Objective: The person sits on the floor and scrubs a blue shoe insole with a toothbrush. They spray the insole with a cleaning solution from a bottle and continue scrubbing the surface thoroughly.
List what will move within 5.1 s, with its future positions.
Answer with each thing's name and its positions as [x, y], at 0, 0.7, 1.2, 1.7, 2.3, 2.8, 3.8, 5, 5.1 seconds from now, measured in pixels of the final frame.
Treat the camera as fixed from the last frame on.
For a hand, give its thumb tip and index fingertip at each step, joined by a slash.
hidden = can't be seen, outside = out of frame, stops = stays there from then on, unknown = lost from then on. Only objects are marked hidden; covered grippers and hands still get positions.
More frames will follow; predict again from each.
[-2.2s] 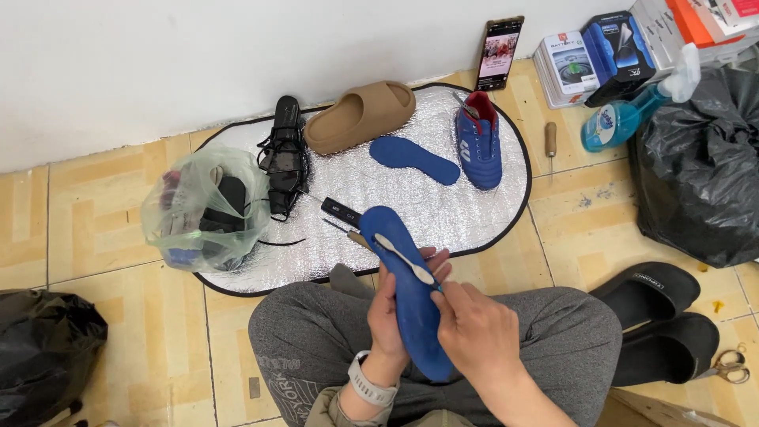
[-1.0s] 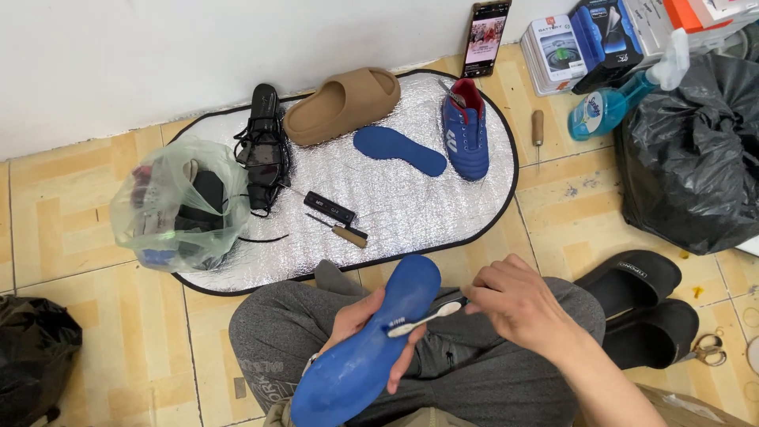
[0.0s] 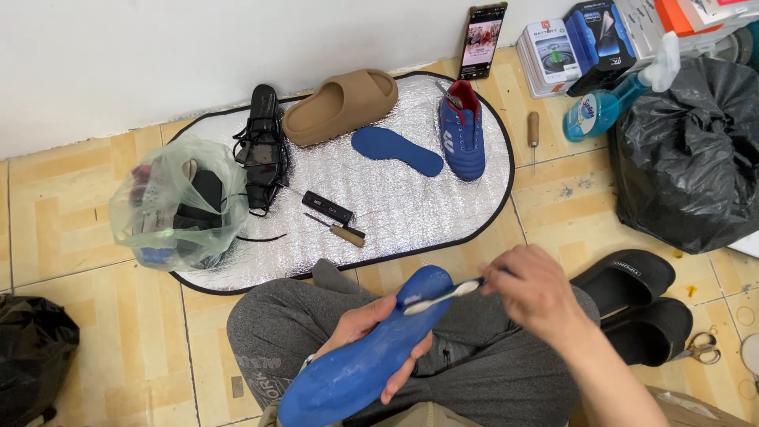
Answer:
blue shoe insole: [374, 348] [378, 346] [374, 339] [379, 339] [386, 366] [394, 390] [407, 374] [410, 312] [412, 317]
white toothbrush: [458, 292] [466, 271] [468, 295] [469, 310] [489, 300] [511, 319] [502, 324] [468, 302] [497, 274]
left hand: [388, 296]/[428, 304] [389, 294]/[423, 291] [384, 285]/[420, 319] [394, 287]/[431, 281] [402, 308]/[444, 295] [408, 330]/[450, 308] [423, 313]/[465, 308] [398, 248]/[465, 263] [405, 255]/[470, 268]
right hand: [486, 269]/[480, 275] [500, 278]/[496, 272] [497, 287]/[495, 291] [498, 300]/[491, 302] [518, 306]/[514, 304] [543, 339]/[541, 333] [537, 343]/[531, 337] [501, 312]/[498, 303] [534, 284]/[526, 282]

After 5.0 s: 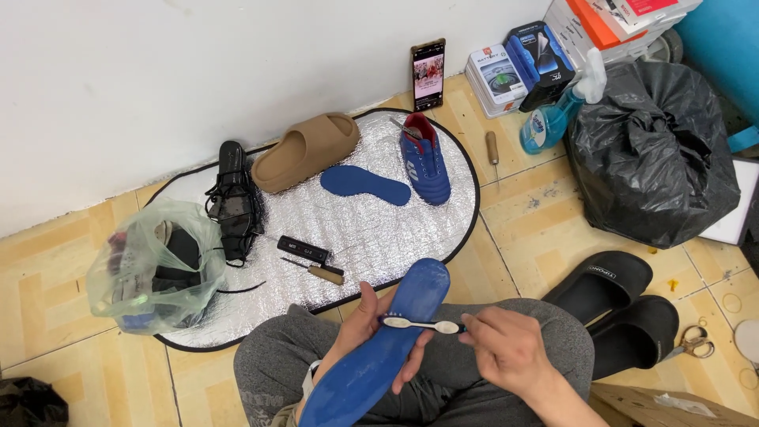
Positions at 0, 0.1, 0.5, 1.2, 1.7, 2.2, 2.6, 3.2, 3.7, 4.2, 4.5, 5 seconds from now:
blue shoe insole: [379, 345] [382, 350] [382, 346] [379, 335] [380, 330] [382, 331] [383, 334] [376, 330] [387, 339] [383, 342] [369, 335] [386, 337]
white toothbrush: [435, 326] [460, 294] [459, 292] [458, 290] [450, 286] [442, 330] [438, 287] [411, 346] [411, 289] [392, 288] [398, 318] [400, 290]
left hand: [360, 284]/[428, 288] [367, 290]/[433, 292] [369, 286]/[425, 292] [375, 283]/[413, 282] [376, 279]/[422, 265] [368, 277]/[405, 251] [368, 284]/[408, 255] [351, 281]/[383, 258] [359, 295]/[388, 259] [352, 297]/[378, 261] [333, 291]/[358, 255] [355, 297]/[372, 258]
right hand: [467, 331]/[462, 323] [496, 299]/[487, 298] [489, 297]/[482, 297] [485, 302]/[482, 295] [480, 300]/[480, 293] [471, 337]/[468, 333] [470, 301]/[467, 296] [443, 359]/[439, 352] [440, 312]/[440, 310] [414, 314]/[418, 312] [419, 350]/[422, 342] [418, 320]/[421, 322]

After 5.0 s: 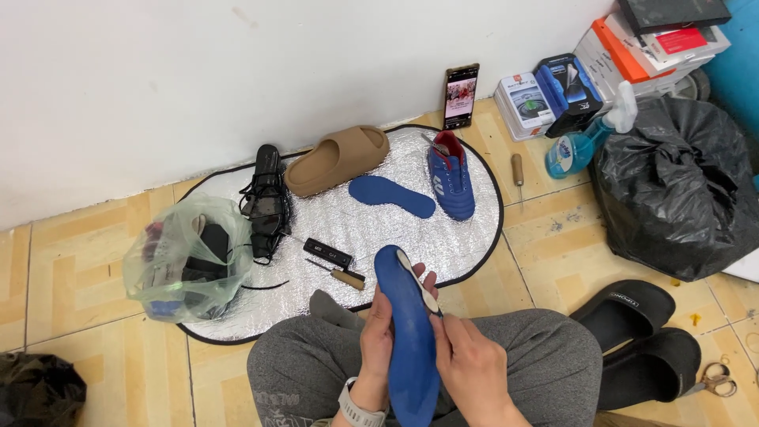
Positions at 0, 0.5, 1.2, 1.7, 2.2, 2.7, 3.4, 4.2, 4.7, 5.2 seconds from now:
blue shoe insole: [410, 336] [403, 327] [356, 312] [348, 349] [340, 352] [350, 356] [372, 359] [373, 357] [377, 361] [370, 357]
white toothbrush: [425, 293] [417, 292] [424, 276] [437, 273] [428, 323] [436, 301] [439, 300] [444, 305] [434, 309] [431, 340]
left hand: [384, 294]/[399, 260] [378, 287]/[392, 257] [354, 258]/[384, 236] [356, 288]/[388, 269] [351, 286]/[383, 258] [358, 294]/[386, 265] [375, 307]/[400, 275] [377, 303]/[398, 267] [378, 302]/[407, 273] [373, 296]/[400, 265]
right hand: [440, 323]/[443, 325] [431, 321]/[436, 327] [453, 288]/[448, 286] [470, 283]/[463, 274] [463, 321]/[455, 319] [466, 312]/[461, 310] [467, 319]/[466, 310] [475, 324]/[468, 321] [467, 329]/[458, 324] [460, 358]/[454, 346]

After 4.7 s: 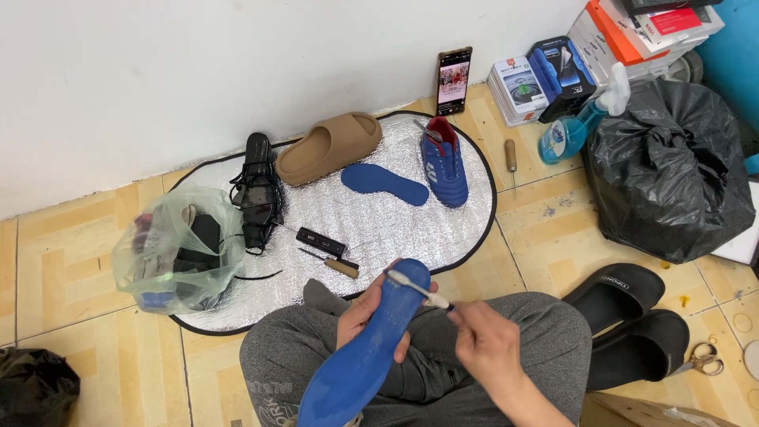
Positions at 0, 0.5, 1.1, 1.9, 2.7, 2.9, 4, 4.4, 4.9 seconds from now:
white toothbrush: [429, 295] [426, 326] [431, 329] [445, 295] [459, 299] [460, 297] [458, 305] [478, 276] [436, 314]
right hand: [462, 316]/[453, 310] [456, 344]/[450, 332] [459, 347]/[454, 333] [478, 318]/[468, 310] [482, 318]/[481, 309] [488, 310]/[482, 305] [487, 322]/[480, 311] [498, 302]/[499, 298] [467, 322]/[458, 319]

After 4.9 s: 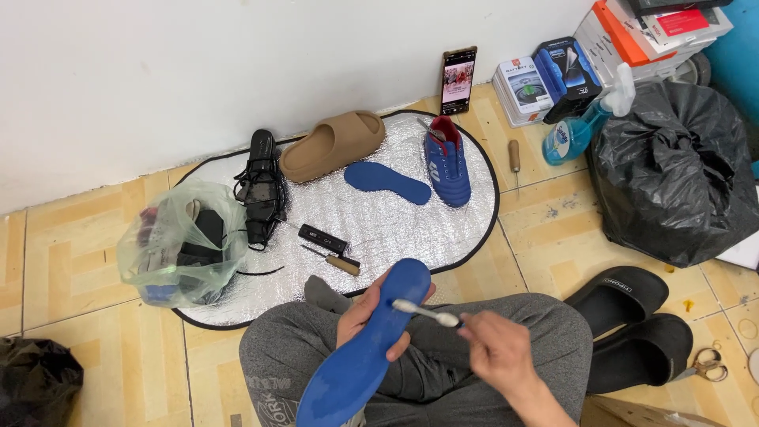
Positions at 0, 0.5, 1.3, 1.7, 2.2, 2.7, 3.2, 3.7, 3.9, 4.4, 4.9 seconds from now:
blue shoe insole: [370, 345] [368, 344] [375, 330] [374, 317] [376, 305] [372, 303] [376, 314] [369, 332] [370, 335] [372, 337] [377, 339]
white toothbrush: [438, 316] [423, 322] [460, 269] [431, 296] [413, 336] [393, 370] [428, 303] [418, 332] [432, 302] [455, 283] [447, 287]
left hand: [373, 290]/[398, 264] [377, 291]/[406, 264] [351, 338]/[403, 283] [351, 330]/[388, 269] [351, 298]/[386, 254] [342, 280]/[379, 240] [359, 299]/[393, 261] [366, 306]/[416, 291] [364, 312]/[414, 309] [364, 322]/[416, 310] [362, 323]/[416, 292]
right hand: [469, 324]/[460, 321] [453, 341]/[446, 331] [488, 291]/[487, 284] [462, 312]/[457, 310] [450, 350]/[442, 339] [426, 388]/[421, 379] [465, 318]/[459, 313] [448, 311]/[451, 315] [467, 285]/[463, 294] [478, 271]/[477, 272] [484, 288]/[474, 292]

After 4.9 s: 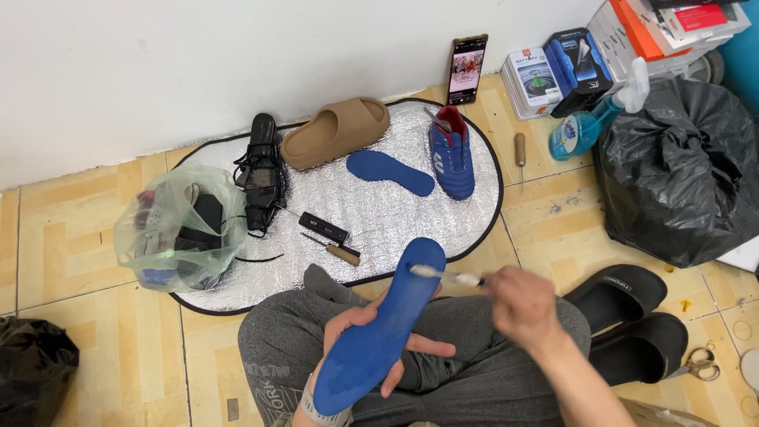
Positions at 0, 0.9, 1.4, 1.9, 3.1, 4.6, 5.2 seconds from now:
blue shoe insole: [384, 327] [380, 327] [383, 327] [386, 326] [387, 290] [394, 275] [403, 285]
white toothbrush: [457, 278] [471, 273] [441, 293] [436, 280] [389, 355] [438, 303] [437, 297]
left hand: [371, 311]/[425, 282] [369, 313]/[416, 271] [373, 314]/[414, 278] [376, 312]/[409, 271] [372, 260]/[409, 235] [378, 276]/[388, 225] [394, 289]/[391, 232]
right hand: [494, 280]/[484, 283] [503, 285]/[491, 282] [472, 303]/[469, 299] [472, 293]/[458, 294] [421, 369]/[415, 360] [468, 329]/[463, 322] [457, 326]/[455, 320]

